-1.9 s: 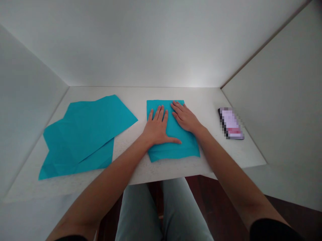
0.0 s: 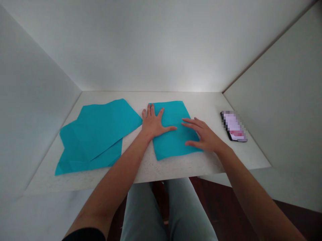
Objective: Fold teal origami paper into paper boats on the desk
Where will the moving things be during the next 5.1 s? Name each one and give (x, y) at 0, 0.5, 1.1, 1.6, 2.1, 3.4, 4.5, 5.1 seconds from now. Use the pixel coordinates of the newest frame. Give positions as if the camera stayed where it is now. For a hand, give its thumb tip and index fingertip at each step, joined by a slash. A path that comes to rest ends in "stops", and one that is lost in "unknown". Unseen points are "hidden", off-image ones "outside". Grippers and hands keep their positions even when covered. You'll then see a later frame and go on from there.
teal origami paper sheet: (173, 129) (177, 131) (187, 104) (176, 103) (182, 108) (172, 121) (170, 124) (169, 125)
left hand: (174, 125)/(162, 108) (165, 117)/(164, 111) (164, 114)/(169, 114) (160, 99)/(158, 100) (159, 103)/(157, 103) (172, 131)/(170, 113) (168, 121)/(168, 111) (172, 124)/(167, 111)
right hand: (184, 142)/(180, 124) (199, 148)/(194, 145) (205, 95)/(204, 96) (199, 104)/(192, 103) (199, 103)/(196, 101) (167, 124)/(162, 110) (178, 117)/(173, 117) (187, 128)/(183, 125)

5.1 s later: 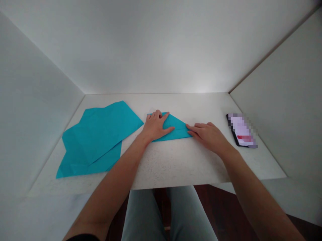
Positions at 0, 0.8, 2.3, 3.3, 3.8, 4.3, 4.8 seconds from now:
left hand: (173, 127)/(168, 113) (158, 115)/(150, 113) (167, 143)/(165, 130) (168, 129)/(170, 127) (159, 133)/(155, 123) (160, 133)/(158, 126) (161, 123)/(157, 123)
right hand: (189, 132)/(185, 128) (173, 124)/(170, 120) (168, 120)/(166, 118) (176, 126)/(176, 123) (186, 126)/(187, 121) (182, 129)/(181, 121) (181, 130)/(179, 120)

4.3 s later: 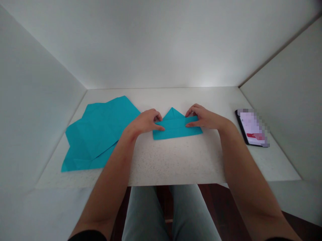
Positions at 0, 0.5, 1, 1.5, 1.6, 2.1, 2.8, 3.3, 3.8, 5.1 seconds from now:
teal origami paper sheet: (176, 125) (175, 125) (174, 127) (178, 112) (178, 115) (177, 117) (177, 120) (178, 122) (178, 125) (177, 125)
left hand: (163, 129)/(161, 123) (164, 119)/(159, 119) (167, 125)/(162, 115) (169, 123)/(175, 121) (169, 128)/(175, 126) (169, 131)/(167, 129) (165, 124)/(161, 122) (167, 128)/(164, 127) (168, 124)/(163, 120) (178, 130)/(176, 120)
right hand: (186, 126)/(185, 118) (185, 127)/(183, 116) (185, 124)/(187, 121) (197, 103)/(191, 103) (195, 105)/(189, 107) (182, 119)/(178, 112) (179, 123)/(182, 117) (179, 128)/(177, 109) (184, 120)/(183, 111) (193, 135)/(193, 135)

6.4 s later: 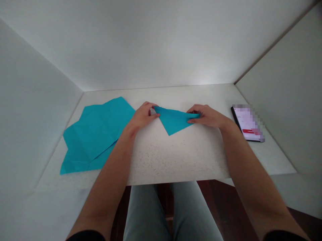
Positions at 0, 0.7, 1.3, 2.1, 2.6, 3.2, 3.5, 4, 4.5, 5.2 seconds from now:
teal origami paper sheet: (175, 119) (176, 109) (179, 108) (179, 98) stops
left hand: (159, 114)/(158, 108) (158, 104)/(156, 103) (160, 107)/(161, 100) (161, 107)/(155, 111) (163, 106)/(157, 105) (164, 109)/(161, 105) (163, 107)/(161, 105) (164, 108)/(162, 105) (164, 108)/(161, 104) (162, 105)/(160, 103)
right hand: (188, 121)/(187, 117) (197, 104)/(197, 103) (195, 109)/(195, 101) (194, 102)/(197, 103) (196, 99)/(197, 98) (194, 103)/(196, 97) (194, 103)/(195, 97) (194, 102)/(195, 95) stops

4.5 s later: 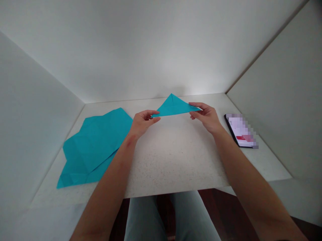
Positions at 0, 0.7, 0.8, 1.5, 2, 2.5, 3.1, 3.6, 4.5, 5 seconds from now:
teal origami paper sheet: (174, 107) (174, 106) (174, 107) (171, 119) (168, 122) (171, 127) (171, 128) (171, 130) stops
left hand: (161, 118)/(159, 114) (159, 115)/(158, 113) (159, 114)/(157, 113) (163, 121)/(162, 122) (166, 129)/(165, 118) (169, 131)/(170, 123) (171, 135)/(170, 119) (171, 143)/(171, 127) (159, 125)/(160, 126) (234, 180)/(229, 156)
right hand: (188, 113)/(188, 105) (188, 113)/(188, 105) (188, 113)/(188, 105) (183, 113)/(181, 113) (174, 127)/(171, 127) (172, 130)/(168, 119) (178, 125)/(174, 116) (180, 130)/(178, 126) (172, 128)/(168, 128) (173, 129)/(169, 128)

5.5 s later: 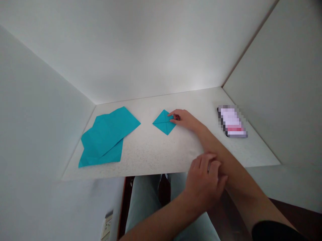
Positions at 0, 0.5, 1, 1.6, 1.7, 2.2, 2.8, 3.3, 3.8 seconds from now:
teal origami paper sheet: (166, 123) (166, 121) (173, 114) (169, 110) (168, 110) (168, 114) stops
left hand: (227, 175)/(221, 164) (233, 179)/(225, 166) (176, 134)/(174, 125) (161, 111)/(162, 111) (160, 110)/(160, 112) (157, 109)/(160, 111) (167, 117)/(163, 119) (170, 121)/(163, 120) (169, 121)/(163, 121)
right hand: (170, 121)/(167, 118) (171, 121)/(171, 116) (175, 109)/(177, 107) (179, 103)/(176, 106) (176, 107)/(178, 109) (178, 106)/(177, 108) (172, 110)/(173, 103) (167, 118)/(167, 101) (168, 119)/(166, 103)

